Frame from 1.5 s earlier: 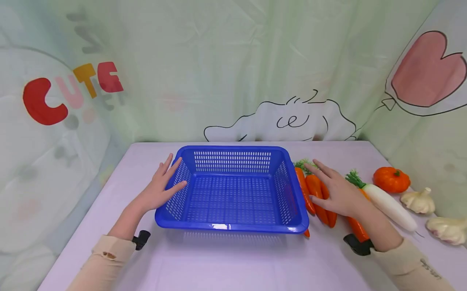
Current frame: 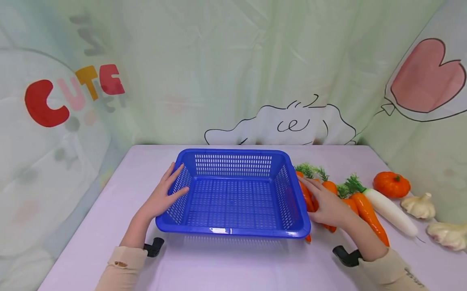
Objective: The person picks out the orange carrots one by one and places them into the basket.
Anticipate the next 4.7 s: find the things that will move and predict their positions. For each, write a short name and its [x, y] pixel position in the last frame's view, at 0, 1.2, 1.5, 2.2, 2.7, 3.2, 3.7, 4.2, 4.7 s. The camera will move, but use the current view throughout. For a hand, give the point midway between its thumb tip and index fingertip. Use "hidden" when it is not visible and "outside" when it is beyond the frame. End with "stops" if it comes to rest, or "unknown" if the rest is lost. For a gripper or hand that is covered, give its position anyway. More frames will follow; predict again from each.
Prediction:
orange carrot with green leaves: [308, 238] [308, 238] [308, 238] [307, 238] [308, 204] [311, 197] [315, 194] [314, 185] [304, 176]
right hand: [310, 194] [300, 205] unknown

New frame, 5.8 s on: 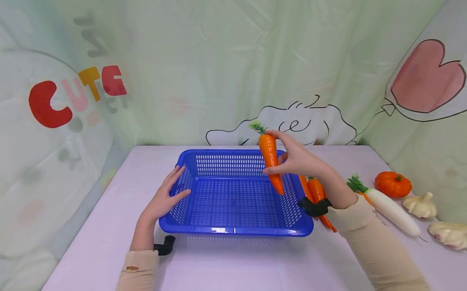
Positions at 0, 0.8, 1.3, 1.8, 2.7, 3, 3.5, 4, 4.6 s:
orange carrot with green leaves: [271, 159] [242, 166] [226, 170] [218, 179] [211, 188] [210, 193] [210, 197] stops
right hand: [275, 151] [247, 158] [231, 164] [222, 172] [216, 182] [216, 187] [214, 190] [214, 192] [214, 185]

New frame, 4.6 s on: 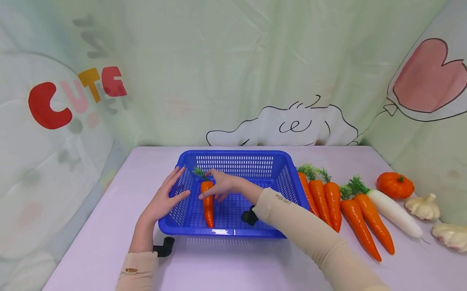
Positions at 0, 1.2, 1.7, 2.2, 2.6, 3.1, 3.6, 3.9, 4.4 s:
right hand: [214, 186] [227, 175] [239, 173] [254, 172] [268, 168] [284, 162] [302, 158] [310, 157] [320, 158]

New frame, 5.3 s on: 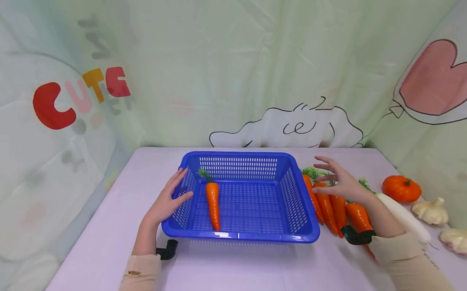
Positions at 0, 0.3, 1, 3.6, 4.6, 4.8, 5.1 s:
orange carrot with green leaves: [312, 195] [312, 195] [312, 195] hidden [315, 182] [322, 177] [322, 170]

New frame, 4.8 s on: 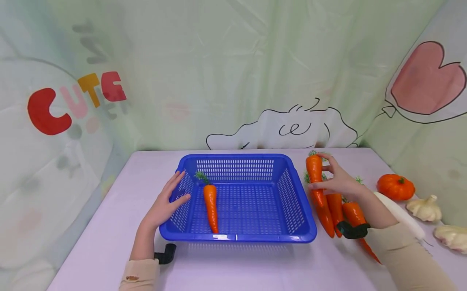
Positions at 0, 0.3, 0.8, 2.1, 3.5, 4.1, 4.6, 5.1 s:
orange carrot with green leaves: [316, 178] [316, 171] [306, 164] [261, 163] [242, 167] [234, 173] [230, 178] [227, 187]
right hand: [323, 168] [324, 161] [314, 153] [269, 153] [250, 158] [243, 165] [238, 170] [234, 179]

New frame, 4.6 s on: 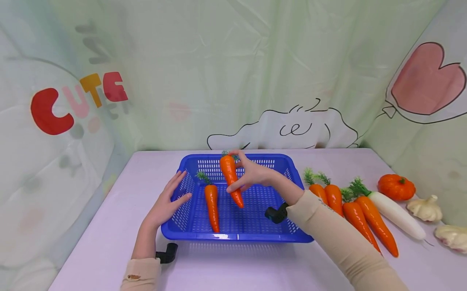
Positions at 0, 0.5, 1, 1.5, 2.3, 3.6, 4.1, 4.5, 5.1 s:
orange carrot with green leaves: [231, 179] [228, 187] [227, 193] [225, 197] [223, 202] stops
right hand: [239, 170] [235, 179] [234, 186] [232, 190] [231, 195] [237, 175] [248, 170] [258, 171] [282, 170]

